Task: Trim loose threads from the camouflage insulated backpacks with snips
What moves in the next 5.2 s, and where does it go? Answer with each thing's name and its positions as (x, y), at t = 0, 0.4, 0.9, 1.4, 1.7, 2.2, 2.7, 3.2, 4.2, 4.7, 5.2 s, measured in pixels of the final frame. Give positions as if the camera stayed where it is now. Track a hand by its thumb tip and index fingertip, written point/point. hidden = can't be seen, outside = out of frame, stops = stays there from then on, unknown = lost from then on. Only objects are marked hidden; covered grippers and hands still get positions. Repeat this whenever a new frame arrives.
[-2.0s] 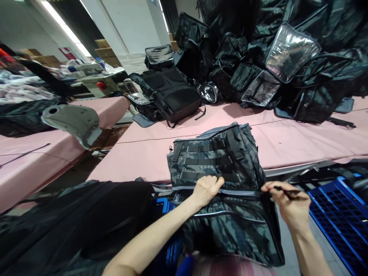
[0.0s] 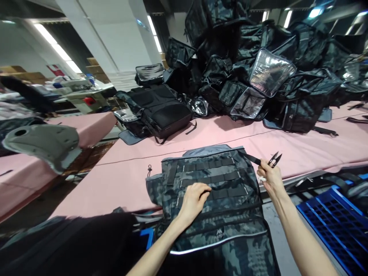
black thread snips: (274, 161) (272, 159) (262, 161) (266, 163) (263, 163) (264, 164) (270, 166) (267, 166) (264, 167) (265, 167) (277, 173)
left hand: (208, 190)/(211, 190) (252, 162)/(257, 160) (251, 160)/(252, 161) stops
right hand: (259, 159)/(261, 167) (258, 158)/(258, 164) (260, 163)/(261, 161) (265, 165)/(264, 163) (264, 165)/(265, 162) (263, 164)/(264, 163) (268, 168)/(268, 165) (266, 166)/(264, 165) (265, 169)/(265, 167) (264, 167)/(261, 170) (276, 174)/(277, 171)

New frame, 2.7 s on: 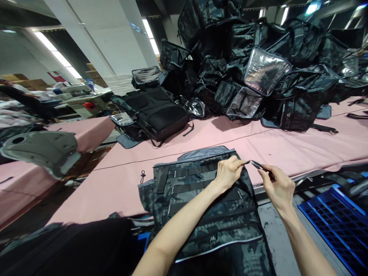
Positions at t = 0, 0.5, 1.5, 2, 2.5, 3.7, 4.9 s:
black thread snips: (262, 169) (258, 168) (256, 170) (256, 170) (269, 175) (261, 170) (267, 163)
right hand: (259, 171)/(260, 167) (257, 169)/(256, 167) (256, 172)/(257, 170) (255, 170)/(254, 172) (268, 176)/(270, 173) (262, 173)/(261, 170) (267, 165)/(267, 167)

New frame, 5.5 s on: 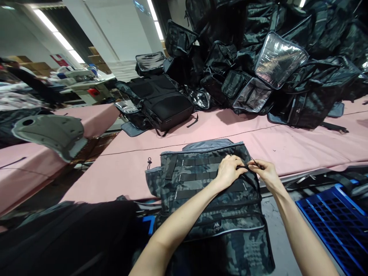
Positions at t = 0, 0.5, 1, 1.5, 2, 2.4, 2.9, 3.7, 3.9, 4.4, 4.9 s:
black thread snips: (256, 164) (256, 169) (256, 170) (256, 170) (256, 169) (270, 162) (256, 170) (254, 167) (253, 167) (256, 167) (270, 169)
right hand: (248, 166)/(248, 165) (256, 171)/(259, 167) (256, 172)/(259, 169) (255, 171)/(258, 168) (256, 170)/(258, 167) (266, 163)/(264, 160) (257, 171)/(257, 168) (255, 168)/(256, 167) (255, 167)/(256, 167) (256, 170)/(255, 168) (265, 171)/(267, 167)

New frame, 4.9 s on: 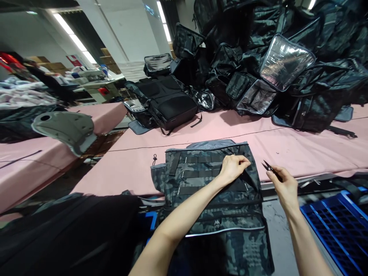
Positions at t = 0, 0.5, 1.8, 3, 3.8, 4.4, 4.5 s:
camouflage insulated backpack: (214, 209) (214, 209) (214, 210) (214, 202) (198, 205) stops
black thread snips: (271, 170) (260, 170) (261, 165) (251, 170) (170, 176) (185, 156) (185, 155)
left hand: (248, 164)/(249, 165) (247, 162)/(247, 164) (246, 159)/(248, 162) (182, 175)/(181, 165) (166, 177)/(168, 171) (167, 165)/(171, 158) (171, 163)/(175, 161)
right hand: (266, 172)/(268, 168) (260, 171)/(259, 169) (261, 166)/(261, 167) (243, 177)/(243, 169) (170, 176)/(170, 171) (172, 163)/(180, 163) unknown

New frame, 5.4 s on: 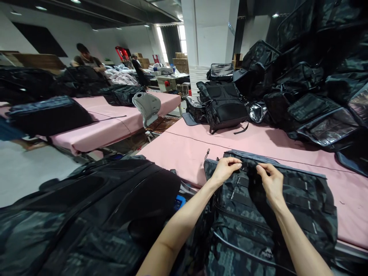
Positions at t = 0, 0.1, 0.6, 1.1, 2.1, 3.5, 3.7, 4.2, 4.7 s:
camouflage insulated backpack: (270, 226) (269, 226) (267, 226) (269, 226) (269, 228) (279, 185) (270, 180) (275, 190) (276, 196)
black thread snips: (262, 167) (261, 167) (254, 169) (254, 168) (256, 164) outside outside outside outside
left hand: (243, 165)/(243, 164) (242, 166)/(242, 165) (241, 165)/(243, 164) (241, 166)/(244, 165) (239, 166)/(240, 164) (205, 148)/(210, 140) (220, 145)/(228, 142) (255, 169)/(253, 158) (326, 217)/(308, 197)
right hand: (257, 166)/(256, 166) (257, 166)/(256, 165) (254, 170)/(256, 167) (255, 170)/(257, 167) (247, 164)/(248, 165) outside (365, 236)/(364, 244) (358, 222)/(341, 219) (354, 224)/(343, 219)

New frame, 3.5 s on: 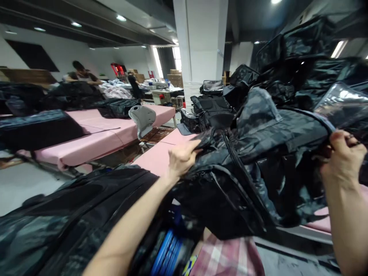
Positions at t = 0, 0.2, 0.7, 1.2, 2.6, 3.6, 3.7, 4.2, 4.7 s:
camouflage insulated backpack: (253, 172) (249, 172) (255, 181) (255, 185) (253, 184) (241, 181) (245, 181) (243, 183) (251, 188)
black thread snips: (351, 141) (341, 216) (328, 202) (333, 207) (317, 206) (316, 191) (317, 178) (290, 163) (312, 176)
left hand: (197, 149)/(201, 143) (209, 147)/(216, 145) (237, 164)/(236, 156) (291, 197)/(279, 184) (280, 199)/(283, 198) (266, 148)/(266, 147) (267, 149)/(267, 148) (269, 151)/(269, 149) (295, 182)/(294, 170)
right hand: (333, 129)/(337, 143) (315, 206)/(318, 214) (314, 199)/(306, 201) (310, 200)/(306, 199) (306, 201)/(308, 192) (306, 189)/(314, 179) (310, 178)/(314, 171) (294, 164)/(290, 161) (306, 175)/(304, 171)

